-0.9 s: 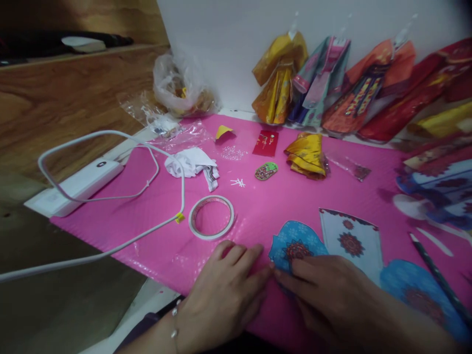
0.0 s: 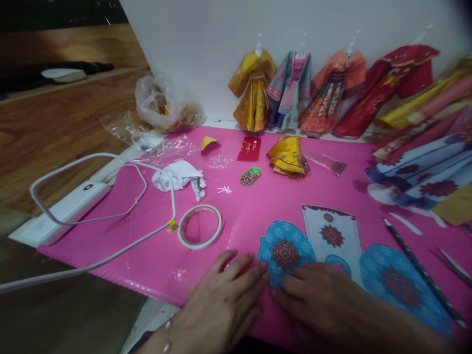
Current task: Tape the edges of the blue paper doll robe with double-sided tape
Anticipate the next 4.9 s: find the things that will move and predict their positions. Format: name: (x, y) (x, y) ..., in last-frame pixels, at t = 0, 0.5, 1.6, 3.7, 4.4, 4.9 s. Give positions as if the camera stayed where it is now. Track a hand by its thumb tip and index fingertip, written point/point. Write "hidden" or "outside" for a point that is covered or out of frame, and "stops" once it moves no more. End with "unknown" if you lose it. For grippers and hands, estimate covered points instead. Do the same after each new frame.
white double-sided tape roll: (200, 226) (200, 226) (200, 226) outside outside outside
left hand: (266, 305)/(272, 277) (262, 301)/(273, 276) (272, 324)/(276, 301) outside unknown
right hand: (288, 306)/(285, 311) (283, 298)/(275, 303) (263, 253)/(265, 257) unknown

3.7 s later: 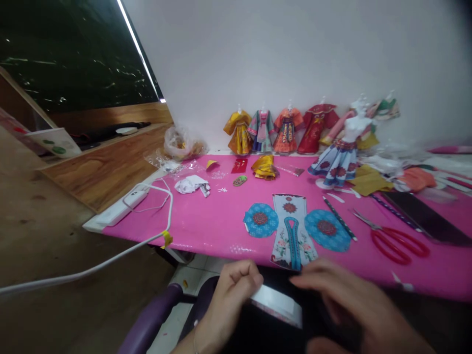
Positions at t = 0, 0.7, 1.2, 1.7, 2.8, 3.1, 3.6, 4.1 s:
white double-sided tape roll: (275, 307) (286, 288) (284, 278) (267, 283) (285, 311) (290, 319) (306, 340) (300, 350)
green polka-dot pen: (339, 217) (339, 217) (339, 217) (339, 217) (356, 224) (394, 268) (360, 337) outside
left hand: (258, 280)/(249, 294) (277, 298)/(279, 306) (192, 256)/(195, 265) (275, 307)/(269, 273) (296, 330)/(306, 327) outside/(313, 324) outside/(317, 316) outside/(307, 314)

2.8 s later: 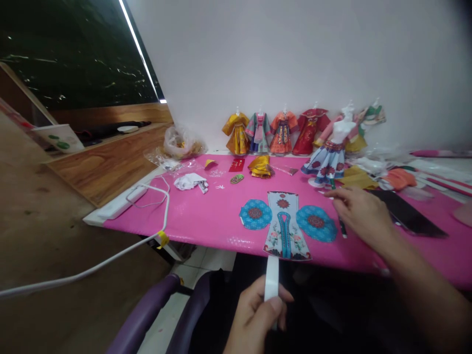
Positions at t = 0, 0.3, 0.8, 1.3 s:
white double-sided tape roll: (272, 287) (276, 292) (287, 305) (282, 311)
green polka-dot pen: (339, 216) (360, 244) (333, 300) (383, 294)
left hand: (280, 300)/(290, 301) (282, 343)/(295, 297) (305, 352)/(300, 290) outside/(290, 288)
right hand: (333, 199)/(325, 196) (337, 226)/(339, 215) (301, 308)/(292, 274) (340, 285)/(321, 272)

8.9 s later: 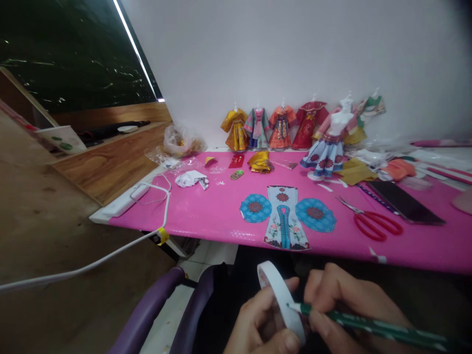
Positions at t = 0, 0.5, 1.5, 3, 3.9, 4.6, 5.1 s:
white double-sided tape roll: (281, 301) (282, 302) (283, 303) (285, 305) (286, 307) (266, 294) (266, 298)
green polka-dot pen: (369, 326) (370, 325) (374, 325) (374, 324) (379, 323) (338, 302) (343, 304)
left hand: (295, 346)/(293, 281) (298, 348)/(297, 283) (303, 350)/(302, 284) outside/(304, 290) outside/(305, 293) (279, 337)/(269, 274) unknown
right hand: (308, 308)/(328, 330) (311, 304)/(325, 325) (312, 300)/(325, 323) (312, 303)/(325, 325) (313, 301)/(322, 320) (296, 314)/(295, 298) (292, 328)/(308, 290)

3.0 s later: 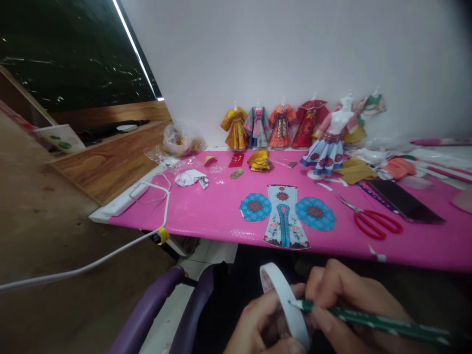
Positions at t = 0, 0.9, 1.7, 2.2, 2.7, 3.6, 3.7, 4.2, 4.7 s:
white double-sided tape roll: (284, 304) (286, 305) (265, 293) (265, 297) (262, 295) (257, 291) (259, 293) (261, 293) (255, 284)
green polka-dot pen: (373, 323) (378, 321) (335, 299) (338, 301) (331, 297) (333, 301) (335, 302) (335, 302) (326, 296)
left hand: outside/(304, 288) outside/(304, 292) (278, 336)/(269, 273) unknown
right hand: (312, 301)/(325, 323) (313, 300)/(321, 319) (295, 313)/(295, 296) (291, 327)/(307, 289) (290, 308)/(306, 291) (286, 313)/(303, 287) (285, 312)/(300, 285) (285, 313)/(303, 284) (291, 297)/(311, 298)

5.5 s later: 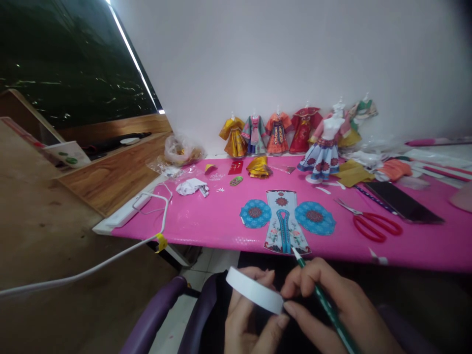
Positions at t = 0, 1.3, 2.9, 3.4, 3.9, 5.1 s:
white double-sided tape roll: (254, 292) (259, 293) (241, 267) (235, 264) (243, 260) (251, 266)
green polka-dot pen: (324, 300) (333, 305) (333, 210) stops
red-handled scissors: (369, 222) (369, 222) (369, 222) (363, 218) (326, 249) (297, 282)
left hand: (287, 318)/(272, 278) (273, 315)/(260, 278) (249, 279)/(247, 261) (249, 275)/(239, 258) (254, 272)/(246, 255) (261, 277)/(257, 257)
right hand: (297, 301)/(304, 301) (291, 324)/(302, 305) (353, 194)/(356, 192) (357, 215)/(369, 214) (309, 260)/(305, 236) (279, 297)/(271, 263)

